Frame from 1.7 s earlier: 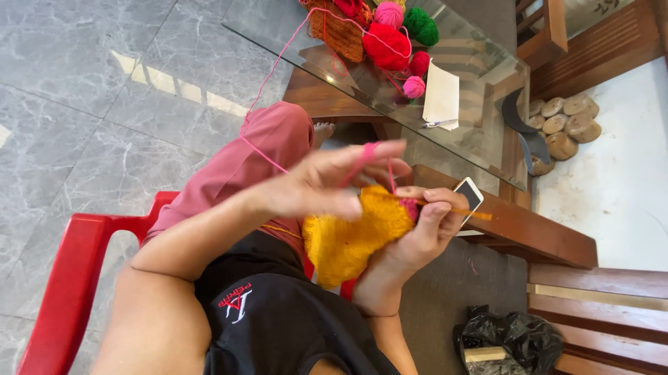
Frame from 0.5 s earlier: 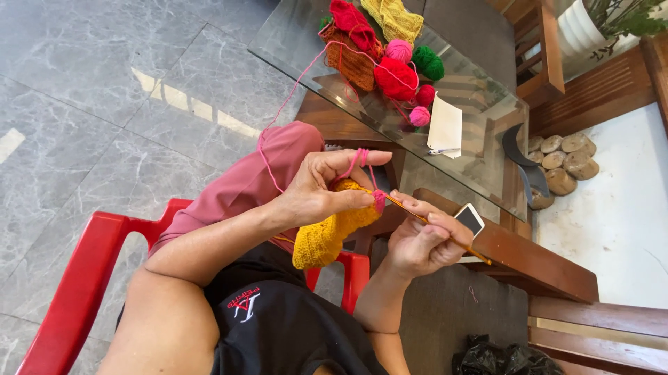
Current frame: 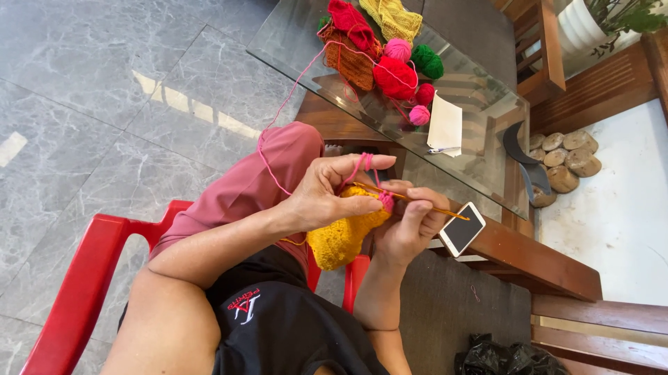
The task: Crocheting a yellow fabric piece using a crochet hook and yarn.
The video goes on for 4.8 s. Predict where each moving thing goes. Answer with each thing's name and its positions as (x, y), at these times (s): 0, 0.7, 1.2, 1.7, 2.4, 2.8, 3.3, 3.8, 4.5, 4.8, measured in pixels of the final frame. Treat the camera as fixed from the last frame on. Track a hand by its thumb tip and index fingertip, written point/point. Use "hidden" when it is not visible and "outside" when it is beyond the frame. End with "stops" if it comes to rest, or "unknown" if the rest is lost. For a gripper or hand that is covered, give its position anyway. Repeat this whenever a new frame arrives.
yellow crochet piece with pink edging: (344, 229) (354, 224) (350, 229) (339, 221) (351, 228) (346, 224) (345, 225) (353, 213) (342, 217) (345, 225)
orange metal crochet hook: (411, 201) (424, 201) (415, 209) (431, 229) (405, 199) (421, 206) (429, 219) (393, 211) (431, 208) (405, 217)
pink yarn strand: (365, 161) (371, 138) (360, 130) (359, 130) (356, 136) (354, 143) (352, 146) (353, 151) (350, 138) (356, 143)
left hand: (381, 205)/(390, 160) (379, 216)/(384, 120) (387, 202)/(374, 114) (374, 200)/(383, 120) (386, 206)/(381, 124) (373, 202)/(379, 137) (363, 200)/(376, 136) (373, 183)/(372, 134) (369, 185)/(377, 134) (378, 197)/(381, 134)
right hand: (432, 208)/(418, 200) (441, 205)/(429, 198) (423, 224)/(419, 210) (441, 241)/(431, 221) (421, 206)/(405, 198) (445, 216)/(431, 205) (444, 225)/(429, 217) (391, 217)/(394, 201) (446, 218)/(429, 208) (406, 217)/(399, 205)

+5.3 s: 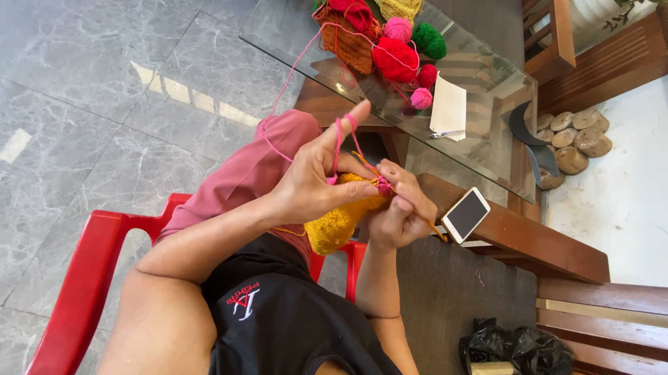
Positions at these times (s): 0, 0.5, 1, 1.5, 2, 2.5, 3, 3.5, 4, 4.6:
yellow crochet piece with pink edging: (340, 219) (329, 215) (342, 219) (352, 213) (342, 217) (336, 214) (324, 217) (326, 217) (322, 218) (351, 215)
orange metal crochet hook: (401, 197) (423, 220) (412, 198) (419, 195) (402, 195) (418, 209) (424, 213) (427, 210) (429, 209) (408, 191)
pink yarn strand: (345, 123) (348, 134) (353, 137) (348, 123) (340, 124) (335, 128) (353, 133) (358, 140) (354, 140) (347, 136)
left hand: (377, 192)/(367, 101) (368, 188)/(378, 125) (376, 196)/(381, 129) (380, 209)/(361, 101) (372, 181)/(360, 104) (360, 175)/(361, 112) (362, 194)/(381, 128) (353, 191)/(383, 149) (357, 193)/(381, 143) (371, 193)/(376, 127)
right hand: (404, 210)/(396, 190) (433, 227)/(422, 212) (429, 207)/(416, 196) (432, 197)/(422, 194) (408, 204)/(405, 192) (426, 219)/(417, 201) (433, 224)/(422, 208) (442, 220)/(428, 206) (446, 220)/(431, 205) (421, 187)/(408, 187)

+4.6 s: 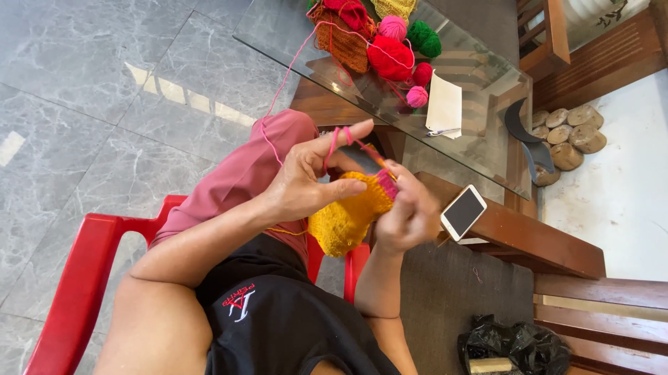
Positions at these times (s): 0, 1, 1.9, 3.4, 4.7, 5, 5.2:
yellow crochet piece with pink edging: (348, 216) (343, 215) (341, 210) (328, 214) (328, 209) (322, 215) (324, 217)
orange metal crochet hook: (404, 191) (424, 207) (423, 200) (427, 204) (415, 207) (420, 216) (419, 222)
pink yarn strand: (342, 136) (336, 137) (327, 127) (340, 122) (324, 114) (334, 120) (340, 127)
left hand: (368, 193)/(371, 127) (360, 181)/(364, 128) (355, 168)/(356, 120) (363, 185)/(368, 110) (360, 177)/(351, 93) (355, 191)/(367, 109) (359, 193)/(368, 118)
right hand: (417, 187)/(404, 187) (438, 208)/(423, 200) (443, 207)/(427, 200) (448, 211)/(433, 202) (423, 216)/(414, 199) (432, 225)/(419, 209) (425, 232)/(418, 215)

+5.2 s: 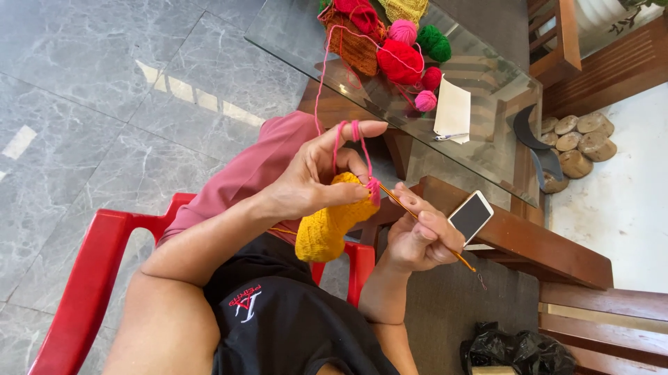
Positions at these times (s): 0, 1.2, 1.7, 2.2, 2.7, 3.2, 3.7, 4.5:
yellow crochet piece with pink edging: (332, 219) (347, 228) (344, 225) (327, 222) (322, 221) (320, 224) (338, 226) (342, 220)
orange metal crochet hook: (426, 226) (400, 201) (427, 212) (429, 221) (428, 219) (424, 224) (401, 189) (424, 197)
left hand: (367, 196)/(378, 121) (385, 203)/(363, 104) (378, 193)/(366, 95) (362, 192)/(381, 113) (360, 199)/(389, 140) (355, 197)/(382, 150) (382, 197)/(375, 106) (362, 193)/(369, 125)
right hand: (432, 237)/(425, 219) (398, 209)/(400, 202) (438, 225)/(430, 207) (443, 230)/(433, 215) (443, 227)/(429, 214) (432, 234)/(422, 220) (412, 197)/(399, 187) (447, 201)/(432, 194)

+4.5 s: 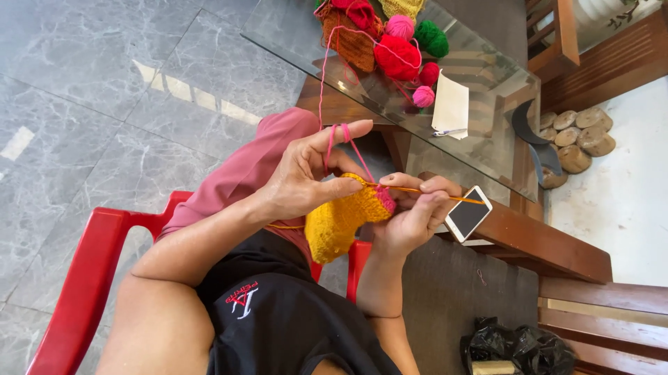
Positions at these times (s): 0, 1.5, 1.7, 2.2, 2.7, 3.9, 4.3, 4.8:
yellow crochet piece with pink edging: (342, 217) (337, 210) (337, 211) (340, 215) (330, 211) (330, 217) (329, 216) (312, 222)
orange metal crochet hook: (425, 193) (421, 215) (422, 197) (385, 190) (421, 207) (412, 203) (424, 215) (425, 220)
pink yarn strand: (340, 132) (344, 128) (343, 128) (344, 138) (329, 114) (325, 111) (333, 117) (352, 134)
left hand: (363, 190)/(369, 120) (360, 170)/(370, 120) (363, 172)/(372, 119) (371, 185)/(364, 113) (365, 189)/(346, 94) (369, 185)/(342, 89) (366, 190)/(358, 98) (352, 196)/(381, 134)
right hand: (448, 197)/(433, 190) (433, 225)/(427, 212) (440, 203)/(426, 196) (377, 191)/(384, 184) (432, 217)/(419, 202) (413, 216)/(408, 197) (432, 225)/(422, 208) (439, 231)/(427, 217)

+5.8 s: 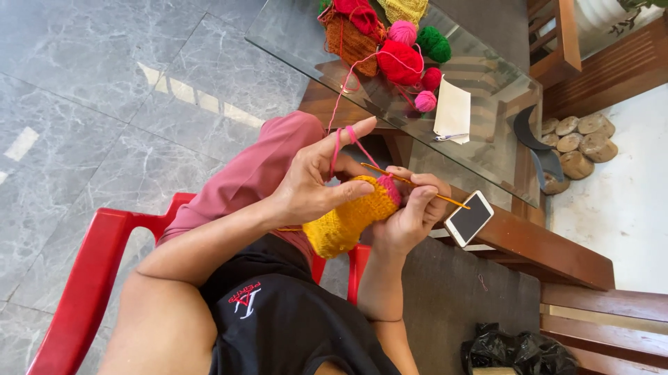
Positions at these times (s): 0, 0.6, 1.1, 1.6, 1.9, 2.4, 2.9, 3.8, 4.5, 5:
yellow crochet piece with pink edging: (349, 217) (345, 220) (345, 219) (356, 214) (347, 210) (338, 213) (339, 215) (336, 215) (334, 214) (334, 222)
orange metal crochet hook: (415, 185) (424, 191) (429, 204) (405, 229) (390, 219) (413, 219) (432, 204) (414, 201) (428, 206) (386, 192)
pink yarn strand: (345, 134) (345, 141) (337, 140) (349, 171) (328, 127) (335, 121) (347, 129) (335, 117) (339, 130) (338, 126)
left hand: (373, 192)/(372, 121) (368, 188)/(372, 129) (363, 182)/(366, 132) (364, 171)/(376, 154) (363, 169)/(351, 110) (366, 176)/(359, 106) (372, 186)/(374, 121) (371, 189)/(353, 98) (367, 186)/(365, 118) (374, 186)/(359, 111)
right hand: (434, 193)/(417, 186) (444, 197)/(429, 189) (450, 211)/(433, 203) (403, 232)/(399, 215) (381, 230)/(385, 207) (418, 231)/(413, 207) (450, 213)/(436, 202) (426, 213)/(416, 198) (442, 213)/(432, 204) (379, 202)/(385, 194)

